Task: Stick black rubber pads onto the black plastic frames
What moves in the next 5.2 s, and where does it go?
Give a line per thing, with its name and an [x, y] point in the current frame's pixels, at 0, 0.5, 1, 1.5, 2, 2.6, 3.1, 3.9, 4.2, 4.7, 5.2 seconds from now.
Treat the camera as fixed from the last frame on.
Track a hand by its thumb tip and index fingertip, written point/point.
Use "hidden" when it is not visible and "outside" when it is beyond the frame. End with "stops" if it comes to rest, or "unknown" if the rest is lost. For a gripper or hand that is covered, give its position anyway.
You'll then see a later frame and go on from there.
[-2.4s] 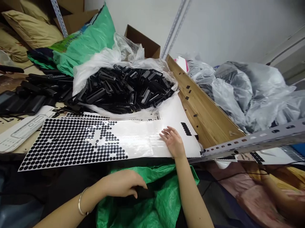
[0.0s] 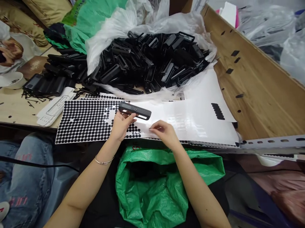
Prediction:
black plastic frame: [135, 111] [151, 124] [149, 124] [148, 122] [146, 122] [148, 122] [148, 122] [149, 121] [149, 122] [150, 124] [156, 128]
left hand: [137, 114]/[130, 107] [151, 127]/[149, 119] [151, 127]/[148, 118] [151, 125]/[148, 117] [151, 126]/[148, 119] [151, 125]/[149, 120] [151, 125]/[150, 119] [152, 124]/[150, 118] [152, 125]/[150, 120] [153, 130]/[151, 122] [157, 134]/[156, 128]
right hand: [150, 128]/[151, 130] [155, 124]/[154, 126] [155, 124]/[154, 126] [155, 122]/[153, 124] [153, 123]/[154, 125] [160, 122]/[157, 126] [156, 122]/[155, 125] [155, 122]/[154, 124] [154, 122]/[154, 125] [153, 125]/[157, 127] [158, 130]/[155, 126]

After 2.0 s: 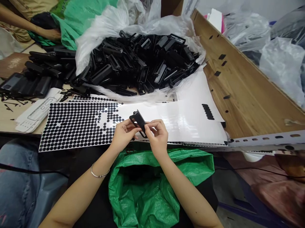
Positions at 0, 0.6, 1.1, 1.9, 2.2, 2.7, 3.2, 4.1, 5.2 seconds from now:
black plastic frame: [140, 124] [141, 124] [141, 124] [142, 123] [142, 124] [143, 126] [150, 130] [150, 133] [140, 122]
white sheet with oblong black pads: [184, 121] [184, 121] [184, 121] [184, 121] [184, 121] [184, 121] [184, 121] [184, 121] [176, 124]
left hand: [144, 128]/[141, 121] [144, 127]/[143, 122] [145, 127]/[143, 121] [145, 127]/[143, 120] [145, 128]/[144, 122] [146, 132]/[145, 124] [151, 136]/[150, 130] [150, 131]/[150, 125] [141, 119]/[138, 116]
right hand: [146, 125]/[147, 127] [154, 124]/[150, 128] [149, 124]/[148, 127] [149, 124]/[148, 126] [148, 124]/[148, 127] [147, 127]/[151, 129] [152, 132]/[149, 128] [204, 116]/[209, 113] [209, 120]/[210, 120]

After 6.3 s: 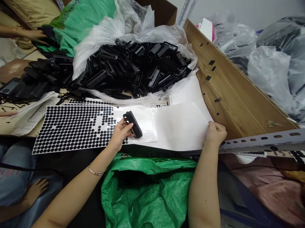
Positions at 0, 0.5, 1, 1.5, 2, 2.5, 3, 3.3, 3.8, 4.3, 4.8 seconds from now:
black plastic frame: [133, 124] [132, 126] [134, 125] [135, 127] [140, 132] [140, 133] [139, 133] [139, 133] [139, 133] [139, 133] [142, 134]
white sheet with oblong black pads: [172, 127] [169, 128] [180, 129] stops
oblong black rubber pad: hidden hidden [239, 129] [158, 123] [139, 123] [138, 125] [138, 125] [137, 125] [137, 125] [138, 125] [139, 128]
left hand: [135, 123]/[132, 120] [134, 124]/[132, 121] [135, 124]/[133, 121] [137, 123]/[135, 120] [140, 127]/[136, 125] [140, 130]/[136, 129] [140, 129]/[135, 129] [139, 129]/[135, 129] [139, 129]/[135, 130] [139, 131]/[135, 131] [141, 134]/[139, 134]
right hand: [211, 121]/[207, 123] [209, 122]/[206, 124] [256, 131]/[240, 128] [161, 125]/[163, 119] [143, 125]/[143, 127] [141, 125]/[141, 128] [142, 126]/[141, 128] [141, 126]/[141, 128] [141, 126]/[140, 129] [140, 127]/[141, 131] [141, 129]/[146, 135]

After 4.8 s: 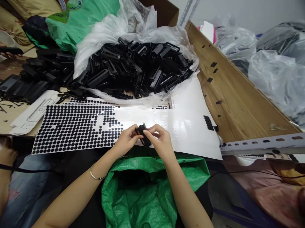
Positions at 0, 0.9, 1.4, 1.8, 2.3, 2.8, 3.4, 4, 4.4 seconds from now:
black plastic frame: [144, 136] [150, 137] [150, 138] [149, 144] [146, 186] hidden hidden hidden hidden
black plastic frame: hidden hidden hidden hidden hidden [137, 93] [127, 121] [131, 122] [133, 125]
sheet of round black pads: [97, 127] [97, 127] [97, 127] [97, 127] [97, 127] [97, 127] [97, 127] [110, 124] [113, 125]
left hand: [144, 135]/[141, 135] [149, 134]/[146, 132] [148, 133]/[147, 129] [149, 140]/[149, 135] [142, 191]/[144, 186] unknown
right hand: [144, 130]/[149, 136] [148, 132]/[149, 124] [151, 129]/[146, 122] [146, 134]/[144, 128] [150, 101]/[142, 109] [139, 101]/[138, 96] [140, 130]/[142, 110] [143, 147]/[145, 131] [144, 142]/[143, 144]

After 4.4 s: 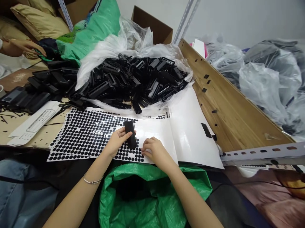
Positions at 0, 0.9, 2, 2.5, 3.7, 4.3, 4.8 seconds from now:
black plastic frame: [131, 135] [138, 139] [138, 140] [138, 140] [135, 136] [135, 137] [137, 138]
oblong black rubber pad: hidden hidden hidden hidden hidden [223, 140] [194, 131]
left hand: [135, 131]/[134, 128] [140, 139]/[140, 136] [140, 139]/[139, 135] [140, 140]/[139, 136] [137, 135]/[135, 133] [138, 135]/[136, 133] [139, 135]/[138, 134]
right hand: [142, 152]/[141, 155] [145, 138]/[142, 141] [144, 138]/[142, 141] [141, 140]/[145, 144] [202, 134]/[204, 135] [229, 136]/[219, 134] [192, 133]/[197, 128]

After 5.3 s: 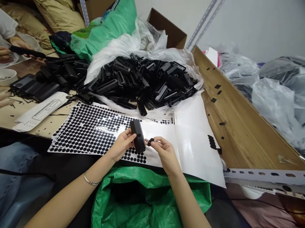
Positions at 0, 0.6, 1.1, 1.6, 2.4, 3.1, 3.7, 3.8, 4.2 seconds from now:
black plastic frame: [138, 136] [138, 136] [138, 137] [137, 137] [139, 137] [139, 136] [142, 140] stops
oblong black rubber pad: [151, 142] [141, 144] [141, 144] [140, 143] hidden hidden hidden hidden hidden
left hand: [139, 133]/[139, 131] [139, 134]/[140, 131] [140, 135]/[140, 132] [139, 135]/[139, 132] [138, 135]/[138, 133] [138, 136]/[138, 133] [142, 141]/[141, 139] [142, 142]/[141, 140] [140, 140]/[139, 137]
right hand: [150, 140]/[153, 141] [144, 144]/[143, 148] [143, 145]/[143, 148] [143, 144]/[142, 147] [134, 151]/[143, 136] [138, 147]/[138, 140] [141, 145]/[138, 142] [141, 146]/[139, 142] [147, 144]/[141, 135]

